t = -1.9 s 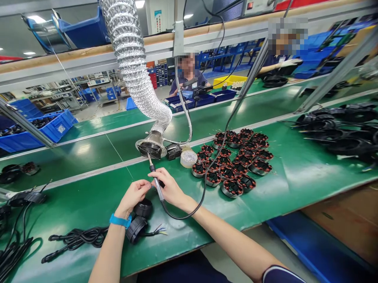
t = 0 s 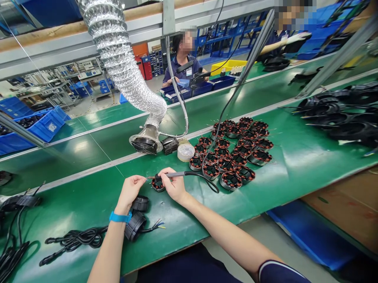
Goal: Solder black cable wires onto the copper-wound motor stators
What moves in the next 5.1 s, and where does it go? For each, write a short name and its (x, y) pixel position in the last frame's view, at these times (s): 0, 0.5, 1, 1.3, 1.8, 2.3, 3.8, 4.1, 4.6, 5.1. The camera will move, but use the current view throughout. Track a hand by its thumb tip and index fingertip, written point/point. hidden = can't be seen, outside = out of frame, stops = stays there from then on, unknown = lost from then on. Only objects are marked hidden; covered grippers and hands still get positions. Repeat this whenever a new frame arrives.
soldering iron: (170, 175) (171, 174) (154, 176) (154, 177) (156, 178) (156, 177) (174, 177) (163, 179) (153, 181) (154, 181)
left hand: (148, 178)/(147, 181) (148, 178)/(147, 181) (149, 178)/(148, 182) (150, 180)/(148, 184) (148, 180)/(146, 185) (148, 181)/(147, 185) (148, 180)/(148, 185) (149, 180)/(148, 185) (151, 183)/(149, 185) (150, 182)/(146, 189)
right hand: (163, 174)/(159, 176) (164, 172)/(160, 175) (151, 178)/(144, 171) (151, 178)/(143, 173) (152, 181)/(146, 174) (152, 178)/(147, 172) (166, 174)/(162, 178) (156, 176)/(151, 173) (151, 181)/(142, 175) (153, 184)/(144, 178)

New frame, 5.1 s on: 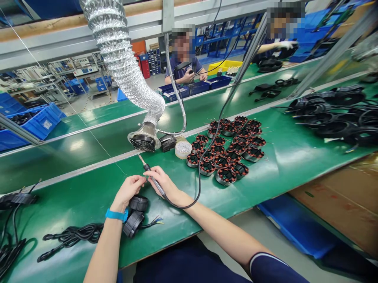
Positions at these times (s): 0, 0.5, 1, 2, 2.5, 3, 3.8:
soldering iron: (152, 177) (156, 177) (161, 177) (171, 185) (175, 182) (175, 183) (176, 180)
right hand: (151, 179)/(143, 174) (153, 179)/(147, 173) (155, 180)/(152, 170) (164, 181)/(160, 185) (166, 178)/(162, 182) (167, 178)/(162, 182) (169, 175)/(163, 177)

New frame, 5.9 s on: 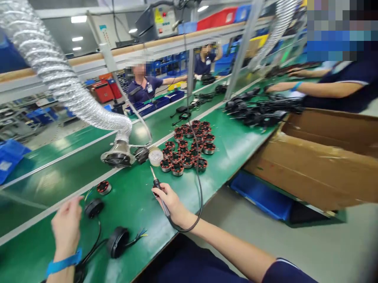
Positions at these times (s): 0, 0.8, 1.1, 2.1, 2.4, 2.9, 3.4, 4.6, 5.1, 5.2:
soldering iron: (159, 193) (134, 199) (135, 198) (139, 193) (139, 192) (126, 197) (127, 198) (133, 197) (141, 190) (141, 191)
copper-wound motor stator: (201, 165) (129, 202) (129, 202) (133, 197) (133, 196) (130, 199) (126, 202) hidden (129, 197) (129, 197)
black cable with round cap: (118, 242) (118, 242) (118, 242) (118, 242) (116, 238) (112, 230) (114, 228) (120, 224) stops
thin solder wire: hidden (73, 187) (83, 182) (82, 187) (83, 186) (80, 183) (78, 185) (85, 182) (80, 187) (79, 187)
left hand: (83, 198)/(86, 198) (120, 201)/(122, 207) (119, 197)/(120, 201) (126, 209)/(126, 222) (137, 231)/(137, 239) (122, 209)/(122, 213) (118, 205)/(121, 208) (125, 202)/(125, 207) (121, 200)/(121, 204) (120, 199)/(121, 204)
right hand: (160, 197)/(151, 190) (129, 210)/(123, 197) (130, 209)/(124, 196) (133, 204)/(129, 189) (134, 203)/(129, 189) (122, 206)/(116, 197) (121, 205)/(118, 198) (128, 198)/(121, 193) (135, 189)/(131, 194) (134, 189)/(131, 195)

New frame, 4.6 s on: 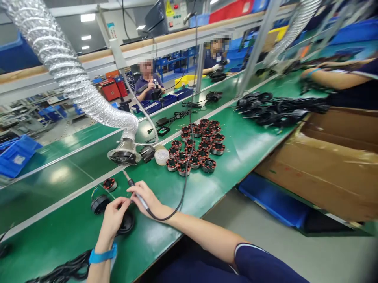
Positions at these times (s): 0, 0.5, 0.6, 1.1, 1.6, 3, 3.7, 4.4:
soldering iron: (139, 196) (147, 189) (147, 190) (145, 190) (146, 190) (131, 194) (132, 193) (133, 190)
black cable with round cap: (125, 222) (122, 221) (123, 221) (122, 221) (122, 221) (122, 221) (119, 221) (117, 221)
thin solder wire: (92, 178) (87, 184) (86, 184) (87, 184) (87, 184) (88, 180) (90, 176) (91, 175)
right hand: (133, 197)/(127, 191) (140, 188)/(137, 193) (140, 188)/(137, 193) (138, 189)/(136, 194) (139, 189)/(136, 194) (128, 195)/(117, 191) (130, 196)/(122, 191) (131, 197)/(123, 188)

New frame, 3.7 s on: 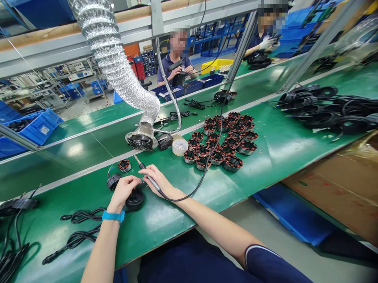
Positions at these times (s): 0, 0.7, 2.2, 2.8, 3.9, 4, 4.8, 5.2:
soldering iron: (148, 176) (150, 174) (168, 176) (157, 179) (150, 183) (148, 183) (155, 181) (159, 179)
right hand: (146, 179)/(139, 172) (146, 180)/(140, 171) (159, 174)/(155, 179) (150, 176)/(145, 174) (148, 184)/(140, 177) (149, 185)/(139, 179) (151, 183)/(145, 176) (153, 185)/(150, 174)

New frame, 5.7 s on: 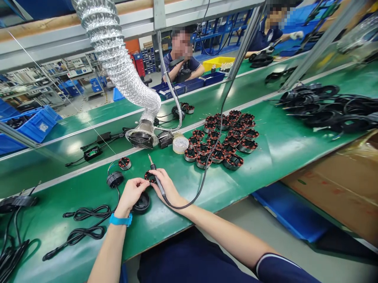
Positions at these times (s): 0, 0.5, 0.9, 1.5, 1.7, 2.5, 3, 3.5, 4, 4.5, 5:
soldering iron: (158, 179) (171, 184) (171, 187) (170, 186) (172, 186) (152, 179) (157, 175) (174, 188) stops
left hand: (150, 181)/(149, 187) (146, 182)/(145, 187) stops
right hand: (154, 183)/(149, 171) (160, 180)/(156, 179) (162, 184)/(157, 188) (160, 182)/(156, 187) (162, 181)/(157, 184) (146, 185)/(142, 172) (151, 182)/(147, 169) (168, 182)/(161, 190) (166, 181)/(160, 190) stops

